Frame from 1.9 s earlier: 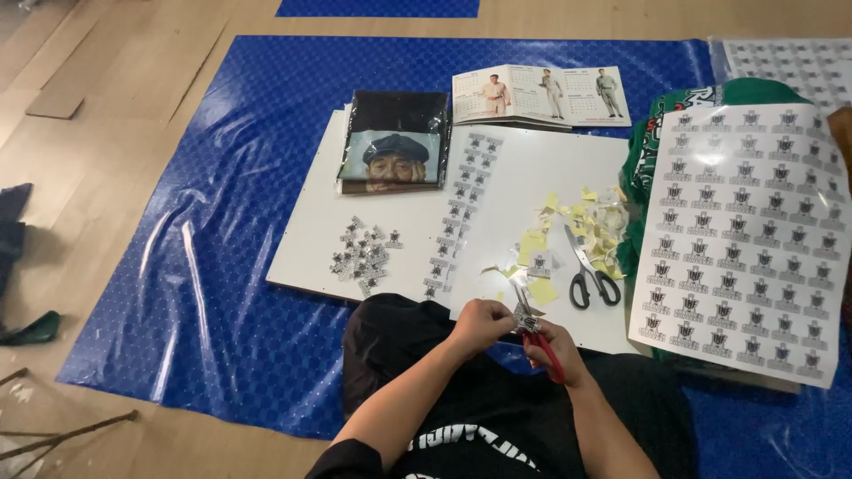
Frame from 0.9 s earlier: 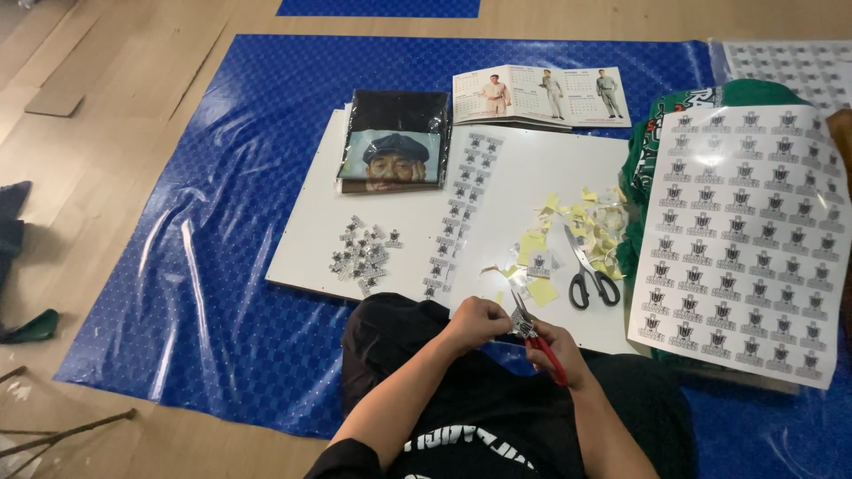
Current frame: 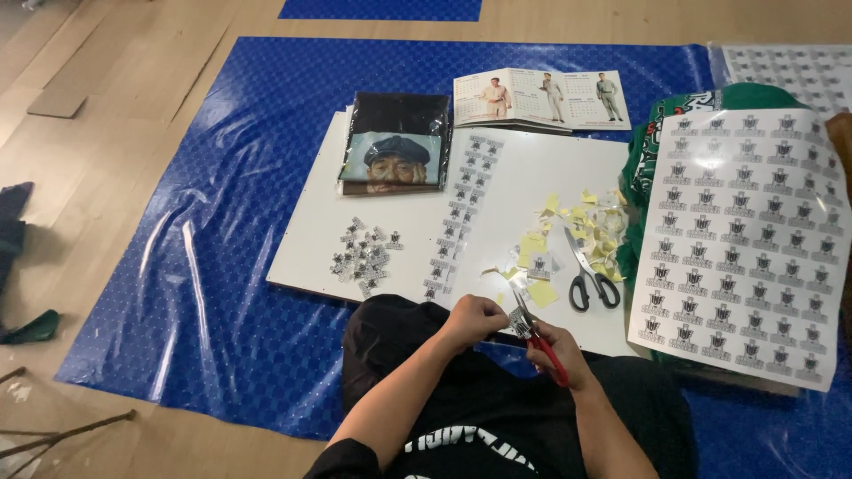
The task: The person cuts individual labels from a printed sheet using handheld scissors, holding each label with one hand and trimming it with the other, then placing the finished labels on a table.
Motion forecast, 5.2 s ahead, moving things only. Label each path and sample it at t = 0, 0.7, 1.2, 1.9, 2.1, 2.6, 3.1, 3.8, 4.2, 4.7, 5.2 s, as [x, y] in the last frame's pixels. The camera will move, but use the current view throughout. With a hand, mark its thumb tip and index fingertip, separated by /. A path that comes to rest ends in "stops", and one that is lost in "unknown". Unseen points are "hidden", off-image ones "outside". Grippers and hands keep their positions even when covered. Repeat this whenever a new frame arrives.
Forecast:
left hand: [504, 324]/[502, 325] [514, 314]/[514, 320] [515, 316]/[514, 321] [512, 315]/[509, 320] [510, 310]/[505, 316] [517, 303]/[503, 325] [509, 308]/[506, 320] [515, 309]/[510, 324] [514, 311]/[510, 323] [518, 310]/[505, 327] [522, 308]/[512, 327]
right hand: [523, 355]/[520, 337] [519, 347]/[518, 338] [519, 350]/[520, 340] [520, 353]/[523, 342] [521, 351]/[521, 343] [509, 343]/[513, 342] [514, 348]/[510, 338] [518, 351]/[520, 342] [521, 355]/[523, 347] [544, 352]/[522, 364] [528, 359]/[521, 353]

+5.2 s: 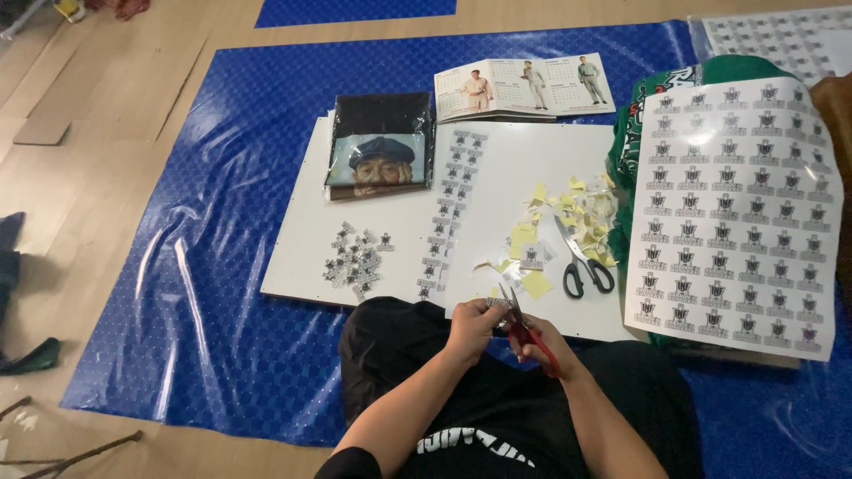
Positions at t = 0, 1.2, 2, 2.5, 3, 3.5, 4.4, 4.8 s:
small printed logo label: [499, 310] [503, 312] [504, 320] [505, 321] [510, 320] [518, 320] [526, 322] [527, 323]
left hand: [509, 304]/[501, 323] [510, 305]/[506, 319] [504, 313]/[501, 321] [508, 315]/[504, 324] [503, 313]/[503, 314] [509, 319]/[510, 321] [522, 328]/[520, 338] [524, 327]/[515, 332]
right hand: [518, 354]/[513, 348] [522, 352]/[506, 325] [523, 358]/[510, 336] [524, 356]/[512, 339] [524, 346]/[514, 342] stops

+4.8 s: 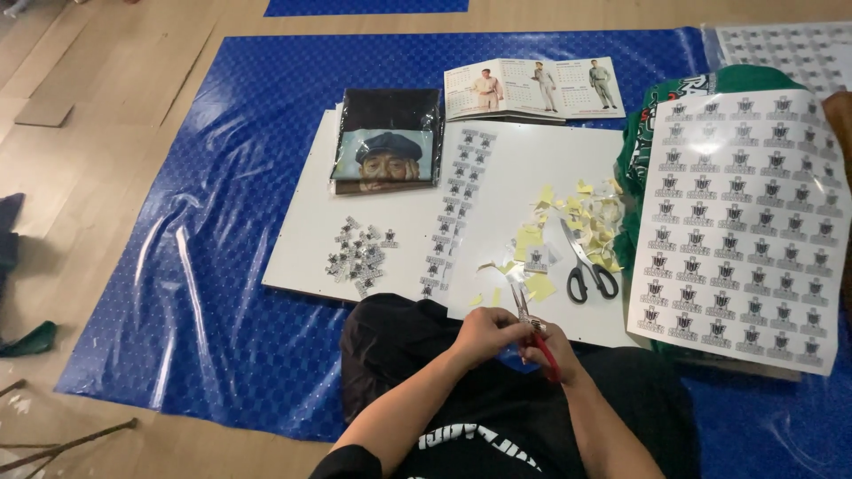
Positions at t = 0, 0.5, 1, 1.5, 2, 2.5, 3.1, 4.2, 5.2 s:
small printed logo label: [531, 325] [529, 322] [525, 322] [521, 323] [523, 327] [526, 328] [521, 330] [513, 334] [512, 334]
left hand: [529, 329]/[519, 334] [521, 322]/[521, 325] [523, 319]/[521, 319] [516, 316]/[516, 315] [516, 320]/[515, 320] [517, 322]/[518, 325] [512, 323]/[515, 322] [504, 323]/[503, 325] [503, 323]/[503, 325]

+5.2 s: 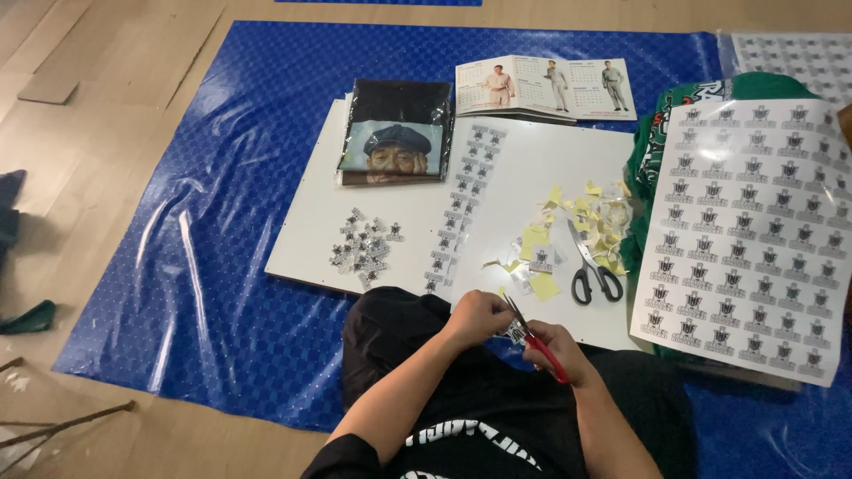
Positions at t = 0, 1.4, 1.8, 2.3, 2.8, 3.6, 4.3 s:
red-handled scissors: [530, 335] [536, 312] [546, 306] [524, 309] [518, 301] stops
small printed logo label: [515, 331] [510, 327] [498, 311] [496, 307] [493, 304] [501, 320] [489, 300]
left hand: [507, 321]/[507, 323] [507, 317]/[503, 317] [486, 306]/[487, 308] [485, 308]/[485, 309] [489, 312]/[485, 314] [491, 329]/[490, 329] [484, 308]/[484, 309]
right hand: [518, 358]/[516, 344] [512, 327]/[521, 307] [522, 310]/[532, 298] [500, 319]/[510, 300] [498, 313]/[508, 293] [499, 307]/[515, 292] [499, 306]/[511, 289]

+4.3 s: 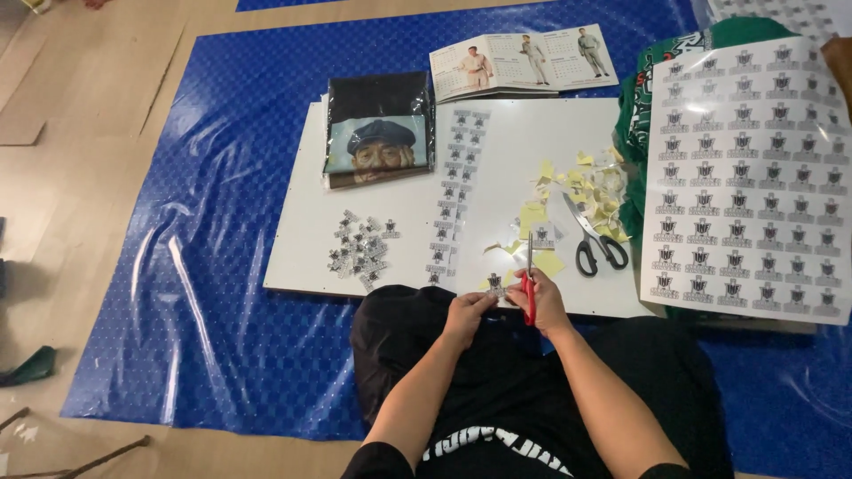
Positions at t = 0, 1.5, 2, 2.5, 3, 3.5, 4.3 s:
red-handled scissors: [530, 282] [524, 280] [519, 284] [529, 282] [563, 284] [570, 275] [573, 279]
small printed logo label: [497, 287] [496, 289] [491, 297] [490, 291] [382, 263] hidden hidden
left hand: [493, 296]/[493, 298] [498, 301]/[496, 305] [484, 285]/[489, 292] [485, 279]/[484, 283] [393, 264]/[384, 265] [464, 275]/[465, 266] [525, 310]/[522, 310]
right hand: [508, 292]/[518, 273] [504, 291]/[514, 273] [503, 295]/[509, 276] [506, 294]/[514, 275] [542, 292]/[553, 274] [567, 292]/[576, 273] [574, 292]/[576, 272]

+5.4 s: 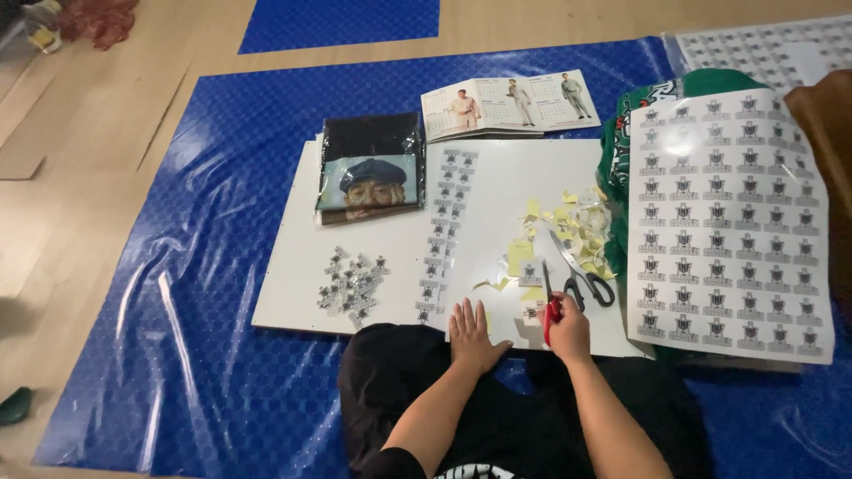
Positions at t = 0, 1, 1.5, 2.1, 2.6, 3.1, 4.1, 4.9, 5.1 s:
red-handled scissors: [550, 303] [568, 290] [573, 291] [578, 290] [575, 288] [582, 290] [548, 310] [536, 301] [527, 305]
printed logo label piece: [532, 314] [546, 292] [551, 291] [555, 289] [554, 284] [559, 290] hidden hidden hidden
printed logo label piece: [530, 271] [530, 271] [530, 271] [530, 271] [530, 271] [507, 269] [467, 331] [468, 311] [470, 316]
left hand: [511, 345]/[478, 304] [513, 235]/[510, 257] [533, 316]/[522, 283] [532, 267]/[503, 234] [546, 242]/[544, 222] [538, 347]/[535, 309] [459, 325]/[461, 324] [457, 309]/[461, 307] [465, 314]/[466, 310]
right hand: [539, 314]/[552, 297] [552, 299]/[568, 282] [557, 296]/[573, 281] [561, 291]/[579, 280] [561, 287]/[574, 275] [567, 291]/[582, 281] [542, 320]/[546, 304] [534, 312]/[541, 295] [524, 314]/[531, 301]

